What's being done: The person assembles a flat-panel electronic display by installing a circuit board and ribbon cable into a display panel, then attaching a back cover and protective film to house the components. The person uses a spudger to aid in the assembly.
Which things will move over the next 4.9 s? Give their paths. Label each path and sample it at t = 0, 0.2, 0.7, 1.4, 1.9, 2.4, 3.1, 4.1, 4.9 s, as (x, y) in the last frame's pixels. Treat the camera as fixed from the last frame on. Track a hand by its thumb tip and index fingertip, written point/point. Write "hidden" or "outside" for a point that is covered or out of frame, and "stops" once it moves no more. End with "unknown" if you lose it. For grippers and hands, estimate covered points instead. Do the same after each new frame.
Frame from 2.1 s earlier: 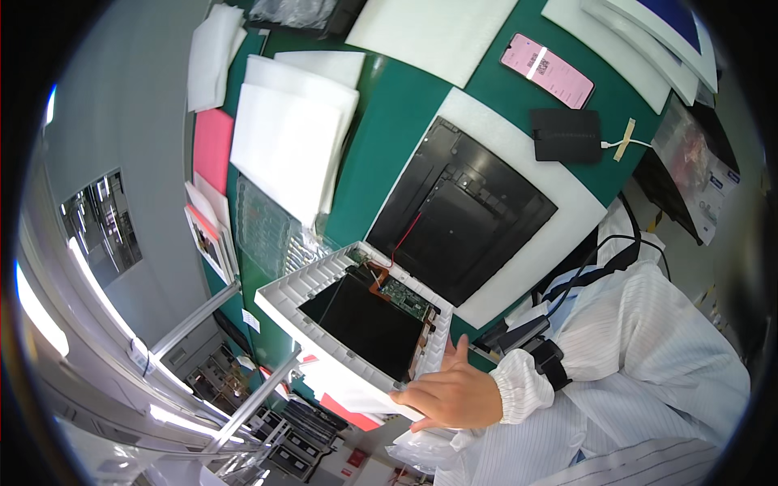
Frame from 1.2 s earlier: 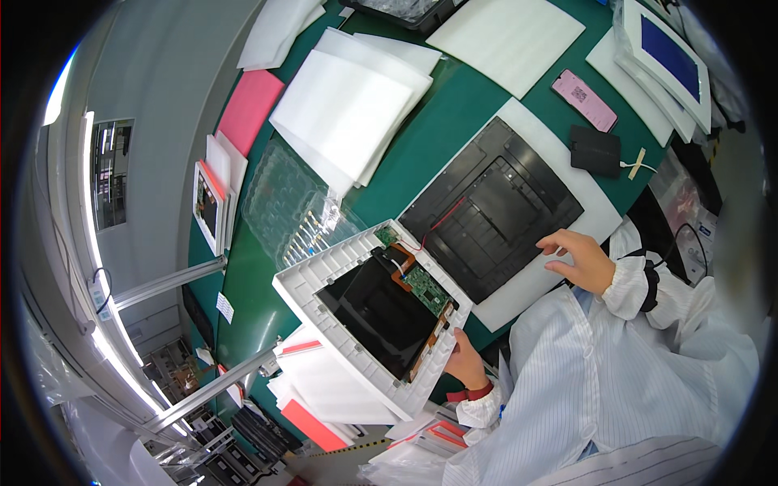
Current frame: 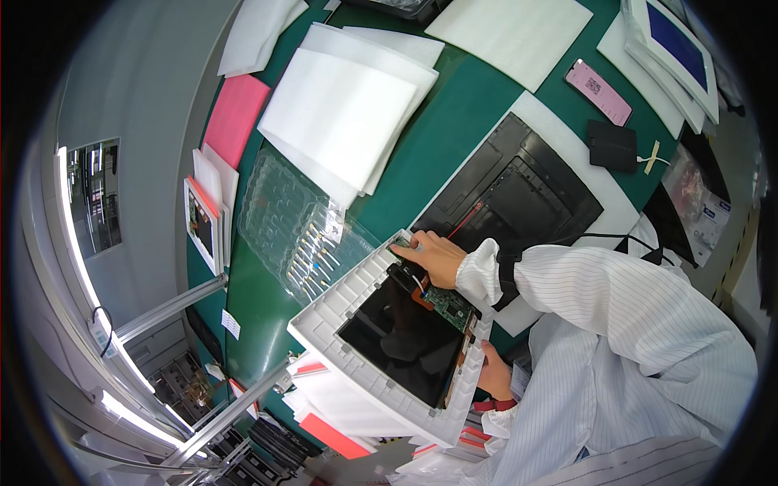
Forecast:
white-framed display panel: (391, 337) (392, 335) (393, 334) (501, 224) (501, 206) (494, 206) (494, 211) (537, 231) (528, 228)
black back cover: (511, 197) (511, 197) (511, 197) hidden hidden hidden hidden (533, 227) (526, 223)
left hand: (482, 341)/(470, 339) (482, 341)/(470, 339) (484, 339)/(472, 338) (529, 301)/(500, 286) (468, 272)/(450, 270) (458, 266)/(450, 264) (468, 293)/(447, 276) (490, 295)/(492, 277) (494, 290)/(477, 291)
right hand: (435, 268)/(394, 248) (433, 269)/(394, 248) (433, 268)/(396, 246) (563, 207)/(545, 191) (557, 163)/(558, 151) (553, 170)/(553, 151) (546, 166)/(548, 145) (599, 189)/(582, 189) (600, 205)/(601, 188)

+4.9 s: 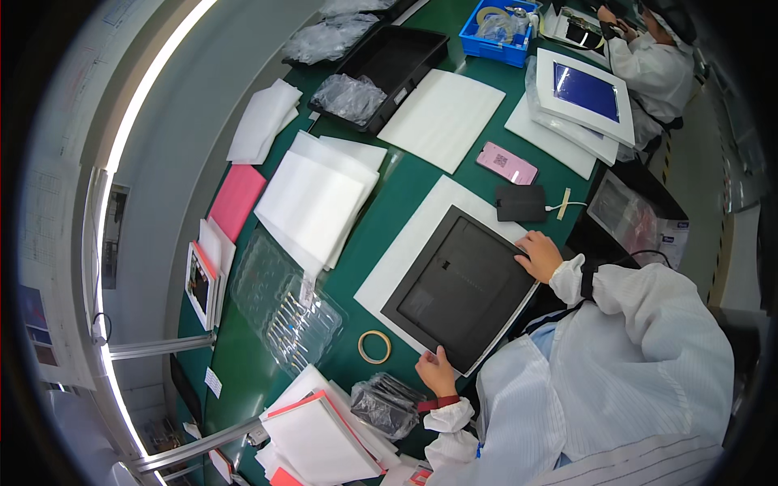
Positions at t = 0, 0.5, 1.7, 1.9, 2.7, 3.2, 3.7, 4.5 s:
left hand: (440, 348)/(426, 352) (441, 349)/(425, 346) (425, 260)/(416, 252) stops
right hand: (520, 259)/(520, 244) (519, 253)/(519, 245) (455, 253)/(439, 248) (451, 253)/(440, 250) (451, 248)/(440, 249) (455, 256)/(450, 251) (457, 252)/(447, 247) (456, 259)/(439, 253)

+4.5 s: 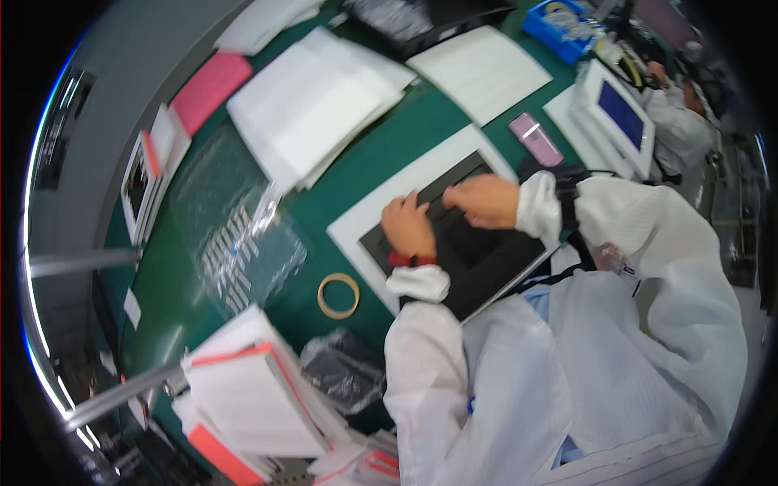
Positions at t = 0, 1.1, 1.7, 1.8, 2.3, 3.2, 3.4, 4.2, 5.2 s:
small black battery pack: (540, 177) (540, 177) (510, 170) (489, 159) (472, 208) (442, 199) (440, 198) (407, 237) (538, 184)
left hand: (422, 207)/(414, 197) (477, 209)/(466, 189) (475, 181)/(463, 170) (447, 172)/(435, 159) (449, 228)/(442, 213) (434, 229)/(411, 197) (435, 229)/(414, 197) (422, 250)/(363, 245) (512, 199)/(506, 196)
right hand: (468, 216)/(452, 203) (549, 208)/(553, 202) (546, 206)/(550, 206) (550, 209)/(552, 204) (487, 224)/(468, 191) (452, 206)/(442, 171) (457, 209)/(444, 174) (555, 217)/(556, 203) (545, 200)/(547, 201)

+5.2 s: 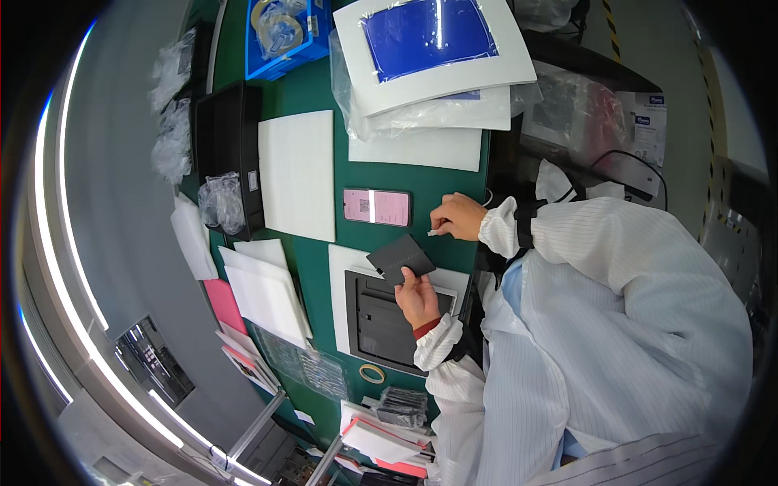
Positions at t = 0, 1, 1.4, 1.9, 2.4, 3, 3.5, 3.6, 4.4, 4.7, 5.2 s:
white-framed display panel: (399, 323) (399, 323) (399, 323) (399, 323) (399, 323) (399, 323) (402, 313) (403, 311) (384, 333) (357, 358) (373, 347)
black back cover: (396, 322) (396, 322) (396, 322) (396, 322) (396, 322) (396, 322) (399, 313) (400, 310) (381, 332) hidden hidden
small black battery pack: (401, 260) (404, 253) (403, 252) (406, 251) (411, 244) (406, 242) stops
left hand: (404, 268)/(402, 264) (411, 261)/(399, 259) (413, 257)/(397, 259) (417, 252)/(398, 255) (423, 243)/(407, 247) (427, 249)/(414, 249) (401, 357)/(397, 361) (404, 353)/(401, 357) (386, 372)/(383, 376) (377, 390)/(360, 400) (389, 382)/(363, 383)
right hand: (439, 233)/(443, 230) (444, 241)/(444, 240) (444, 238)/(446, 238) (423, 211)/(416, 195) (401, 211)/(369, 179) (432, 173)/(422, 148) (422, 276)/(418, 265) (420, 276)/(418, 264) (400, 285)/(403, 276) (369, 311)/(348, 311) (364, 290)/(356, 283)

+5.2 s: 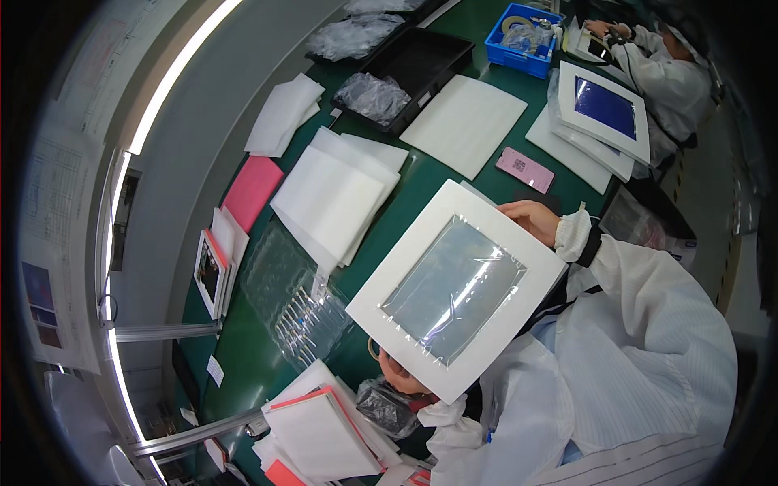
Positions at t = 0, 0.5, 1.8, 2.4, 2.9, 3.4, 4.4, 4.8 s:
white-framed display panel: (453, 289) (451, 286) (457, 135) (454, 138) (456, 136) (458, 138) (498, 124) (498, 124)
left hand: (422, 355)/(389, 342) (412, 355)/(404, 341) (424, 185)/(421, 182) (427, 188)/(423, 185) (429, 184)/(426, 182) (430, 186)/(426, 183) (462, 240)/(449, 234) (420, 316)/(408, 311)
right hand: (504, 213)/(488, 211) (496, 221)/(484, 217) (483, 99)/(477, 96) (481, 104)/(479, 97) (485, 98)/(481, 91) (487, 102)/(481, 93) (640, 304)/(641, 301) (616, 259)/(615, 252)

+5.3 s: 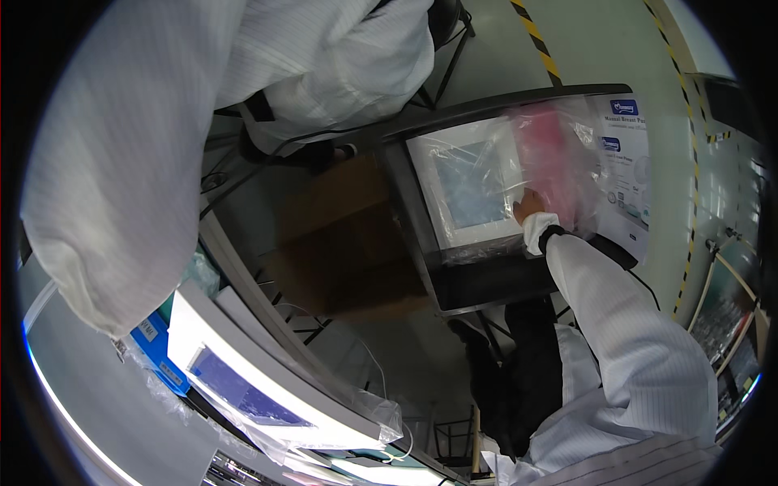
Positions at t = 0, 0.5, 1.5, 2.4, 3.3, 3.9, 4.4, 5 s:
white-framed display panel: (470, 183) (471, 187) (445, 216) (498, 271) (509, 351) (494, 399) (481, 423) (479, 476)
clear plastic bag: (486, 182) (520, 174) (492, 198) (534, 256) (575, 248) hidden (262, 437) (278, 433)
left hand: outside outside outside (485, 371)/(469, 352) (488, 413)/(489, 400) (488, 426)/(488, 413) (484, 433)/(489, 421) (485, 477)/(483, 462)
right hand: (517, 206)/(526, 192) (512, 211)/(520, 194) (442, 256)/(460, 219) (571, 277)/(560, 251) (630, 204)/(622, 204) unknown

